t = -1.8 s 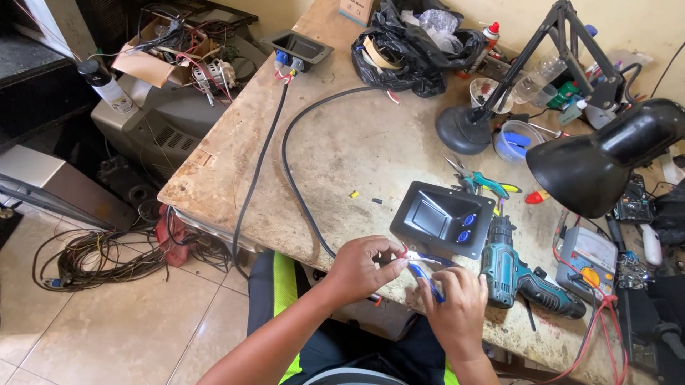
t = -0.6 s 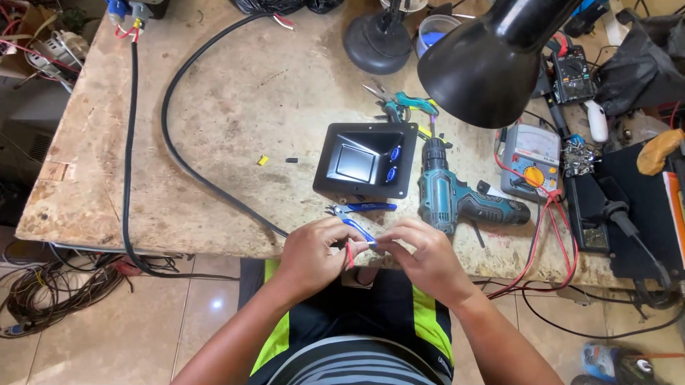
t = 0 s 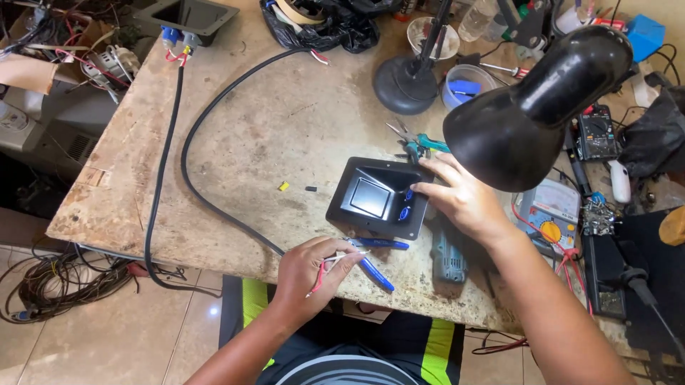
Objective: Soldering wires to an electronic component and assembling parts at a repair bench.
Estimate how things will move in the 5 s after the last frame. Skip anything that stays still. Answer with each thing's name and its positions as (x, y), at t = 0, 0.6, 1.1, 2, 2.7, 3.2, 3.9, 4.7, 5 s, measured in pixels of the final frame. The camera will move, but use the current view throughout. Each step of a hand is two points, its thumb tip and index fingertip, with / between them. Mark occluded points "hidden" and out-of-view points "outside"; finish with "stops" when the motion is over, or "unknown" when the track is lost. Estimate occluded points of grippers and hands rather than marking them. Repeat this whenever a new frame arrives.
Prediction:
black recessed plate with two blue sockets: (380, 198) (369, 174) (376, 186) (379, 188) (376, 185) (381, 174) (385, 176) stops
black cable with red and white wire ends: (184, 160) (179, 150) (186, 148) (220, 126) (212, 130) (205, 131) (194, 137) (201, 135) (200, 137)
left hand: (359, 255)/(355, 256) (331, 192)/(332, 188) (346, 195)/(346, 190) (379, 186)/(376, 185) (379, 176)/(374, 179) (374, 165)/(371, 165) (372, 173)/(372, 174) stops
right hand: (428, 193)/(416, 187) (386, 157)/(384, 156) (396, 166)/(399, 165) (406, 175)/(392, 179) (406, 172)/(394, 175) (408, 169)/(406, 165) (389, 249)/(395, 251) (404, 230)/(407, 227) (402, 211)/(416, 192)

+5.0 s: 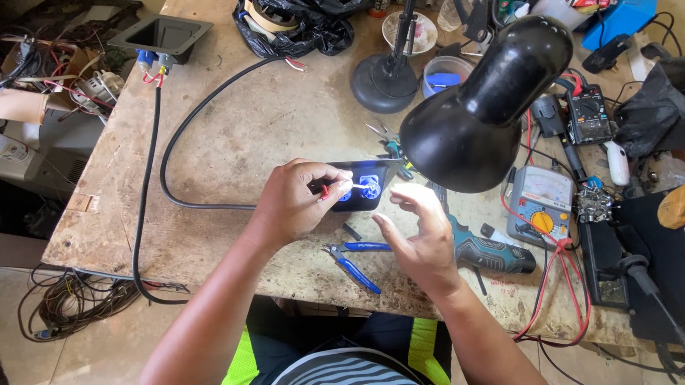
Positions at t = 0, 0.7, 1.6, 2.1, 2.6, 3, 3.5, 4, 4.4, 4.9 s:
black recessed plate with two blue sockets: (360, 184) (355, 184) (354, 184) (355, 182) (358, 186) (358, 198) stops
left hand: (344, 185)/(347, 182) (341, 197)/(336, 188) (331, 190)/(334, 188) (334, 186)/(336, 189) (334, 189)/(335, 191) (339, 207)/(338, 206) (339, 204)/(339, 203) stops
right hand: (377, 217)/(391, 196) (363, 198)/(366, 188) (365, 196)/(367, 184) (365, 195)/(377, 174) (365, 204)/(379, 183) (367, 218)/(380, 197) (367, 218)/(378, 199) (368, 217)/(379, 197) (369, 220)/(397, 179) (369, 226)/(408, 173)

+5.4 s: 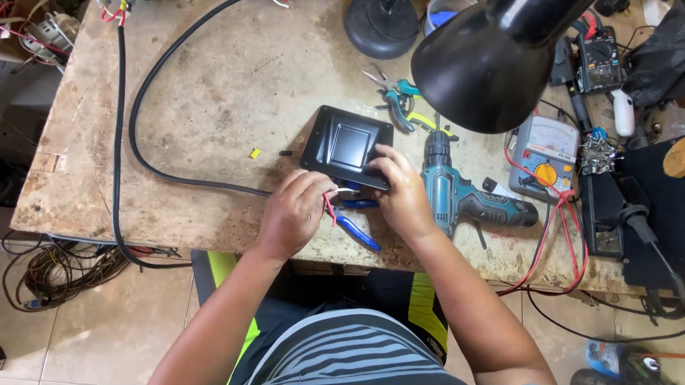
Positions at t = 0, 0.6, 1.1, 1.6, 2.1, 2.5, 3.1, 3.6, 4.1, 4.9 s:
black recessed plate with two blue sockets: (348, 148) (351, 138) (353, 136) (357, 126) (358, 122) (351, 140) (356, 131) (357, 126) (363, 128) (355, 140)
black cable with red and white wire ends: (133, 121) (134, 113) (138, 107) (134, 96) (130, 104) (126, 112) (139, 96) (129, 110) (116, 133) (169, 75)
blue-handled flush cutters: (353, 218) (353, 218) (353, 218) (353, 218) (353, 218) (353, 218) (351, 215) (347, 202) (363, 205) (363, 205)
short black cable sheath piece: (351, 189) (351, 189) (351, 189) (351, 189) (351, 189) (351, 189) (351, 189) (355, 181) (278, 152) (269, 150)
left hand: (328, 188)/(333, 190) (330, 180)/(328, 178) (328, 171)/(332, 170) (330, 141)/(334, 141) (329, 133)/(335, 131) (328, 170)/(330, 169) (325, 153)/(332, 149) (324, 131)/(330, 125) (336, 135)/(339, 132) (321, 175)/(326, 170)
right hand: (373, 189)/(370, 170) (389, 183)/(402, 138) (395, 230)/(407, 213) (418, 184)/(451, 143) (422, 177)/(454, 142) (422, 164)/(453, 132) (356, 240)/(360, 206) (348, 216)/(350, 186) (292, 220)/(299, 214) (408, 281)/(442, 254)

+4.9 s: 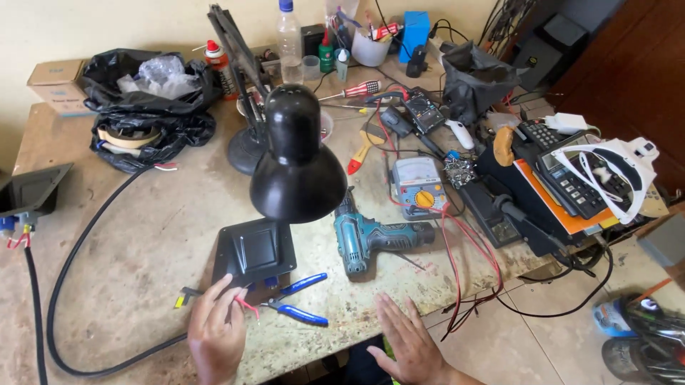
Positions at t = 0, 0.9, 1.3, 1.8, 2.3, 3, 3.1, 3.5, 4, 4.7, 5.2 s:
black cable with red and white wire ends: (59, 280) (29, 307) (15, 333) (14, 336) (24, 329) (30, 313) (32, 311) (20, 335) (20, 331) (29, 327) (36, 326)
blue-handled flush cutters: (291, 302) (291, 302) (291, 302) (275, 285) (271, 288) (302, 312) stops
teal cordless drill: (369, 233) (369, 233) (369, 233) (369, 233) (369, 233) (369, 233) (363, 238) (326, 228) (249, 220) stops
left hand: (236, 294)/(239, 288) (243, 290)/(236, 270) (223, 285)/(240, 271) (240, 279)/(244, 272) (245, 279)/(249, 272) (245, 287)/(246, 278) (245, 287)/(246, 279) (245, 284)/(248, 279) (241, 281)/(247, 278) (251, 315)/(250, 300) (251, 329)/(255, 316)
right hand: (364, 349)/(374, 309) (380, 347)/(378, 301) (331, 345)/(328, 312) (292, 290)/(288, 286) (286, 293)/(283, 291) (385, 257)/(365, 225) (382, 254)/(364, 218) (351, 239)/(323, 209) (273, 224)/(246, 208) (347, 248)/(345, 233) (307, 340)/(309, 307)

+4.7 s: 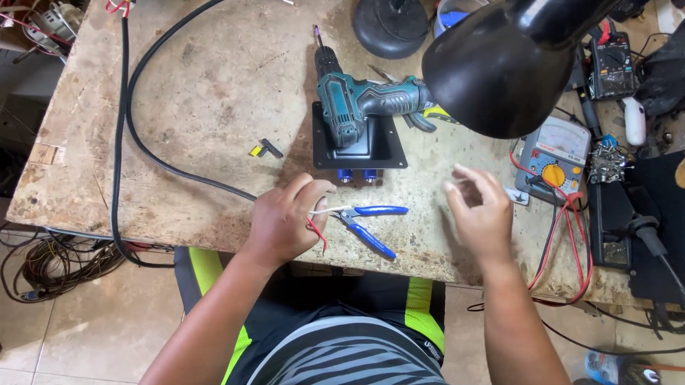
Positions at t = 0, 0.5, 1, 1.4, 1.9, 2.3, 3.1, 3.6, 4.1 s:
black cable with red and white wire ends: (128, 102) (132, 102) (134, 96) (140, 129) stops
blue-handled flush cutters: (366, 222) (364, 220) (404, 206) stops
thin solder wire: hidden hidden hidden hidden hidden (354, 308) (298, 305) (379, 295) (324, 291)
left hand: (324, 201)/(329, 186) (314, 213)/(326, 203) (317, 210)/(336, 202) (306, 288)/(297, 275) (338, 281)/(352, 280) (312, 281)/(330, 288) (377, 311)/(382, 312) (373, 305)/(371, 278) (332, 240)/(327, 232)
right hand: (445, 185)/(452, 167) (363, 251)/(378, 222) (408, 234)/(425, 221) (452, 250)/(460, 247) (354, 312)/(359, 272) (395, 331)/(392, 324) (371, 311)/(378, 317) (400, 298)/(397, 291) (611, 254)/(618, 249)

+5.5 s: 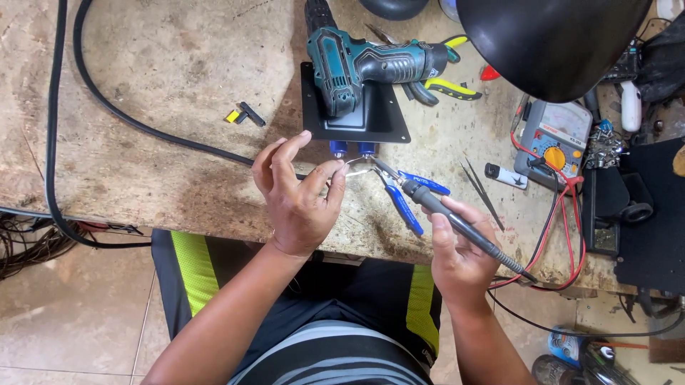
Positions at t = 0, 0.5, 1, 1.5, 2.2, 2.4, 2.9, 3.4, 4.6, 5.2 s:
thin solder wire: (352, 160) (353, 161) (355, 161) (354, 160) (331, 163) stops
grey soldering iron: (455, 221) (452, 221) (450, 226) (448, 225) (432, 217) (427, 215) (423, 210) (421, 214) (421, 215) (421, 220)
left hand: (340, 163)/(335, 168) (341, 163)/(337, 167) (342, 163)/(339, 166) (344, 163)/(340, 166) (318, 167)/(317, 172) (318, 169)/(315, 173) (317, 168)/(316, 171) (319, 164)/(318, 168) (308, 175)/(319, 159) (311, 169)/(320, 165)
right hand: (435, 216)/(442, 199) (433, 216)/(441, 199) (435, 219)/(441, 202) (430, 221)/(438, 202) (419, 217)/(427, 199) (416, 210)/(422, 195) (413, 208)/(420, 191) (412, 211)/(418, 195) (409, 213)/(416, 199) (404, 220)/(413, 201)

